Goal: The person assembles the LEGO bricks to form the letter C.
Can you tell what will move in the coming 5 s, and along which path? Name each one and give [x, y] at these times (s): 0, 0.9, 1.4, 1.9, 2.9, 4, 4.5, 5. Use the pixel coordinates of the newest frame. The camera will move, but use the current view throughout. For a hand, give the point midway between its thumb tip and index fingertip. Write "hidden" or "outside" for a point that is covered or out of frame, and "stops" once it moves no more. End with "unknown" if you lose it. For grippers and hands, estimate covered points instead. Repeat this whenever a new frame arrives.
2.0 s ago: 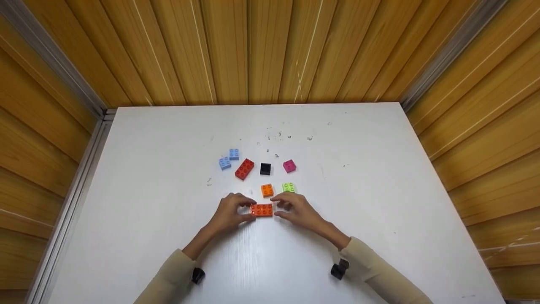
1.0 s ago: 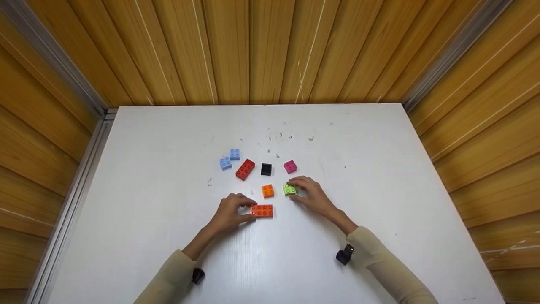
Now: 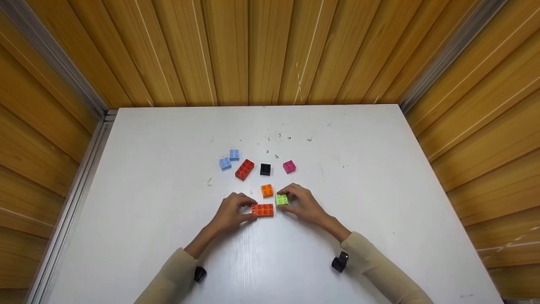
small orange LEGO brick: [267, 191] [267, 191] [267, 191] [267, 191] [267, 191] [264, 190] [251, 194] [251, 203]
left hand: [262, 213] [263, 213] [262, 214] [263, 214] [266, 209] [270, 194] [257, 197] [257, 206]
right hand: [281, 203] [277, 213] [279, 214] [277, 214] [278, 211] [277, 209] [278, 204] [277, 202]

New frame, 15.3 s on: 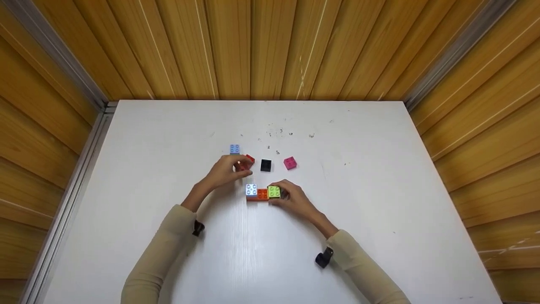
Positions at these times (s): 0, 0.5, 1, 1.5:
left hand: [257, 172] [268, 164] [273, 170] [271, 174]

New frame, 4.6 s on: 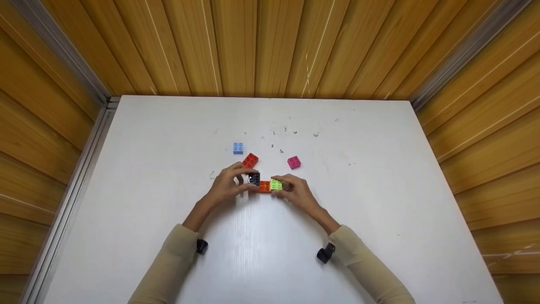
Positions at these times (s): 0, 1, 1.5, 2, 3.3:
light blue LEGO brick: [238, 148] [238, 148] [238, 148] [239, 151] [248, 170]
left hand: [261, 183] [249, 178] [235, 149] [242, 155] [253, 173]

